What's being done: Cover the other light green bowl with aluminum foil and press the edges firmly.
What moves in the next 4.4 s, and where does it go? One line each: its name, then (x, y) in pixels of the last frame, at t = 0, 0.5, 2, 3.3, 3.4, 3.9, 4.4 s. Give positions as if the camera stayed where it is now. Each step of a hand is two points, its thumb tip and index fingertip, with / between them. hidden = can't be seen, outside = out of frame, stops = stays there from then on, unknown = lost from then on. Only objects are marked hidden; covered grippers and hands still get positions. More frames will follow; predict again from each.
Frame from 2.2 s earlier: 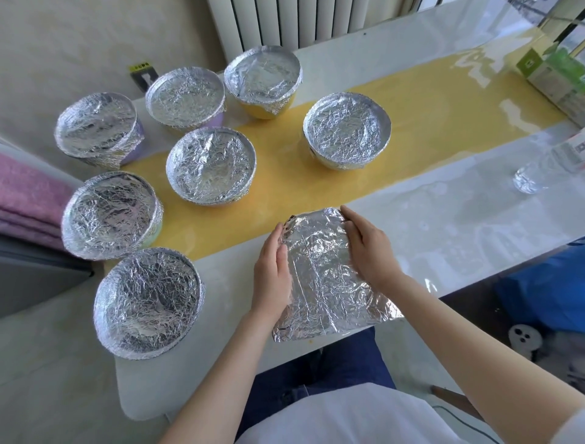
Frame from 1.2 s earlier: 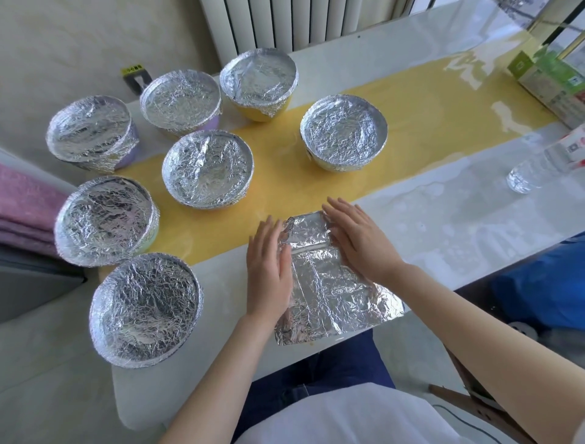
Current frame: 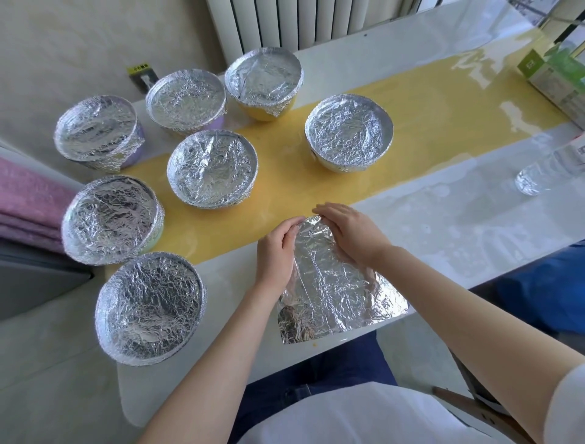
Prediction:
bowl covered with aluminum foil sheet: (329, 279) (316, 252) (318, 253) (320, 260) (320, 260) (325, 262) (327, 263)
left hand: (295, 225)/(303, 218) (268, 274)/(270, 275) (274, 230)/(275, 212) (279, 211)/(290, 204) (275, 213)/(285, 206) (267, 228)/(277, 219) (267, 230)/(276, 222)
right hand: (324, 218)/(315, 209) (334, 237)/(337, 209) (342, 222)/(342, 200) (325, 204)/(316, 203) (319, 201)/(308, 191) (294, 206)/(291, 209) (304, 201)/(293, 197)

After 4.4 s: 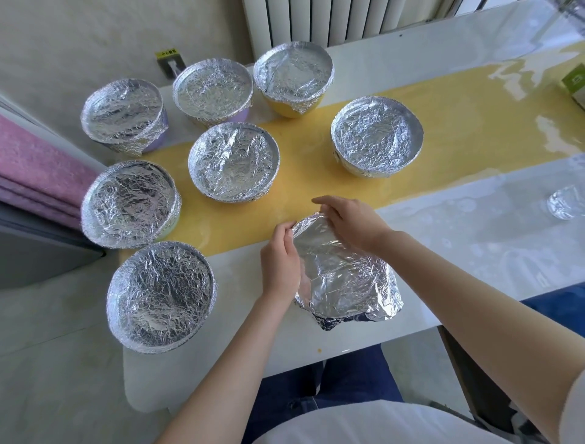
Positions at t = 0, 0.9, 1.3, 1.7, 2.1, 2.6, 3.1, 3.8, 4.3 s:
bowl covered with aluminum foil sheet: (341, 269) (337, 267) (332, 268) (334, 267) (335, 269) (334, 265) (350, 286) (353, 290) (353, 293)
left hand: (284, 230)/(292, 222) (277, 244)/(273, 229) (277, 246)/(273, 226) (296, 225)/(304, 214) (294, 224)/(306, 215) (294, 226)/(305, 225) (308, 236)/(320, 239) (303, 244)/(310, 246) (306, 244)/(307, 244)
right hand: (323, 203)/(313, 198) (347, 212)/(344, 203) (378, 232)/(374, 217) (381, 234)/(365, 224) (369, 239)/(379, 215) (337, 320)/(339, 259) (339, 221)/(328, 212) (324, 231)/(324, 238) (318, 239)/(318, 244)

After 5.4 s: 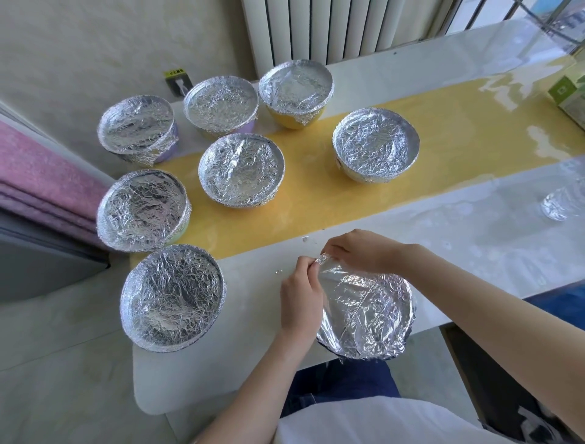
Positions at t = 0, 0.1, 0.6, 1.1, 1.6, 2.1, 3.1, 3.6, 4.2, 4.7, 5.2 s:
bowl covered with aluminum foil sheet: (361, 306) (361, 309) (353, 312) (340, 306) (340, 307) (343, 311) (339, 308) (338, 311) (338, 311) (340, 315) (333, 310)
left hand: (312, 261)/(317, 268) (312, 263)/(316, 270) (304, 265)/(308, 267) (294, 261)/(300, 256) (292, 261)/(299, 256) (293, 264)/(302, 264) (295, 260)/(302, 257) (289, 265)/(293, 265) (287, 268)/(295, 261) (287, 272)/(294, 262) (288, 266)/(295, 260)
right hand: (330, 247)/(333, 257) (331, 248)/(333, 259) (325, 252)/(325, 260) (320, 246)/(327, 256) (314, 246)/(313, 258) (317, 255)/(314, 256) (320, 247)/(328, 260) (320, 247)/(325, 262) (326, 249)/(319, 252) (325, 254)/(324, 262) (318, 247)/(311, 256)

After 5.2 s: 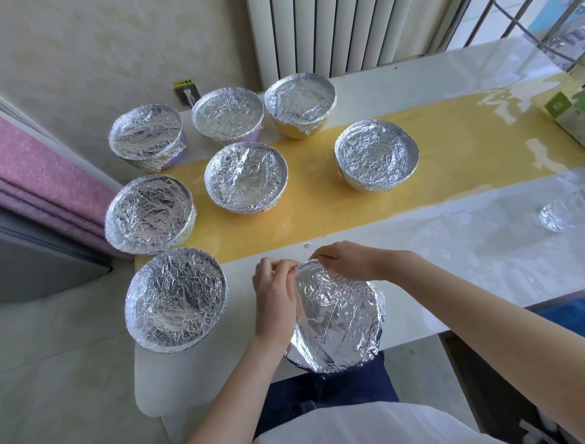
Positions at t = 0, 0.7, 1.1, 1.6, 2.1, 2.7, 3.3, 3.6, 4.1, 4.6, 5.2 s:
bowl covered with aluminum foil sheet: (333, 315) (328, 312) (324, 306) (323, 303) (325, 304) (328, 307) (327, 308) (328, 309) (330, 309) stops
left hand: (289, 270)/(296, 265) (291, 265)/(297, 261) (279, 264)/(285, 257) (269, 269)/(273, 265) (291, 255)/(299, 250) (290, 256)/(296, 251) (287, 266)/(291, 255) (285, 263)/(294, 256) (285, 263)/(287, 260) (282, 265)/(287, 262) (283, 267)/(295, 258)
right hand: (319, 252)/(312, 261) (312, 253)/(296, 257) (320, 247)/(308, 248) (320, 244)/(313, 245) (319, 246)/(316, 254) (313, 248)/(314, 258) (322, 248)/(312, 246) (326, 250)/(313, 251) (312, 252)/(295, 250) (309, 246)/(305, 252) (320, 248)/(315, 253)

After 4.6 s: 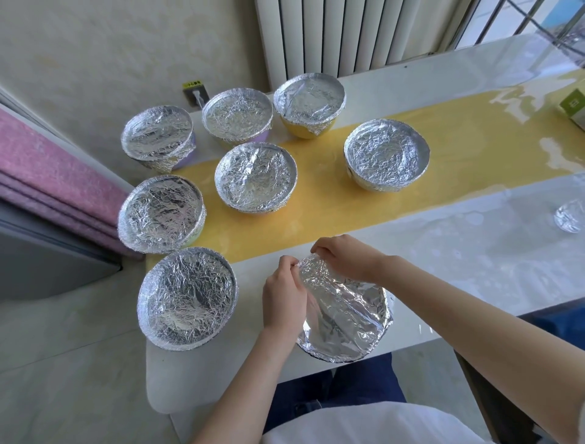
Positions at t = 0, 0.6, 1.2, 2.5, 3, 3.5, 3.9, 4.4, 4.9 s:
bowl covered with aluminum foil sheet: (341, 308) (342, 306) (344, 309) (345, 311) (324, 291) (326, 296) (329, 299) (328, 297) (321, 296)
left hand: (291, 265)/(296, 262) (293, 267)/(305, 258) (295, 269)/(302, 265) (302, 264)/(307, 256) (296, 251)/(305, 242) (305, 259)/(311, 247) (305, 262)/(311, 254) (300, 263)/(309, 251) (292, 263)/(300, 248)
right hand: (318, 246)/(314, 252) (330, 248)/(324, 253) (324, 255)/(317, 260) (329, 254)/(320, 256) (324, 245)/(312, 242) (350, 258)/(313, 243) (326, 249)/(310, 245) (324, 249)/(310, 236) (332, 252)/(307, 227)

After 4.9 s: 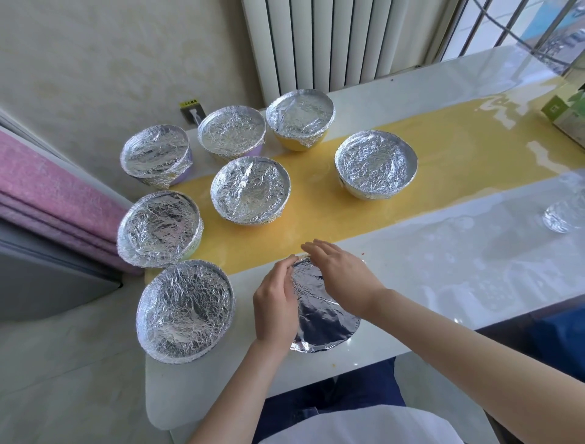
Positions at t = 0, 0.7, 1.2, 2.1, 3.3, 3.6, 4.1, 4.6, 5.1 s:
bowl covered with aluminum foil sheet: (316, 304) (332, 319) (333, 320) (332, 320) (333, 319) (333, 321) (334, 316) (336, 318) (338, 321)
left hand: (287, 272)/(294, 257) (282, 282)/(295, 271) (283, 284)/(295, 272) (282, 284)/(292, 272) (290, 276)/(295, 267) (282, 284)/(292, 275) (279, 288)/(284, 276) (292, 275)/(301, 271) (293, 277)/(300, 273)
right hand: (325, 260)/(301, 237) (326, 262)/(322, 264) (324, 265)/(316, 270) (314, 266)/(310, 273) (322, 267)/(308, 265) (320, 267)/(302, 262) (320, 260)/(310, 255) (328, 263)/(319, 264) (319, 263)/(313, 269)

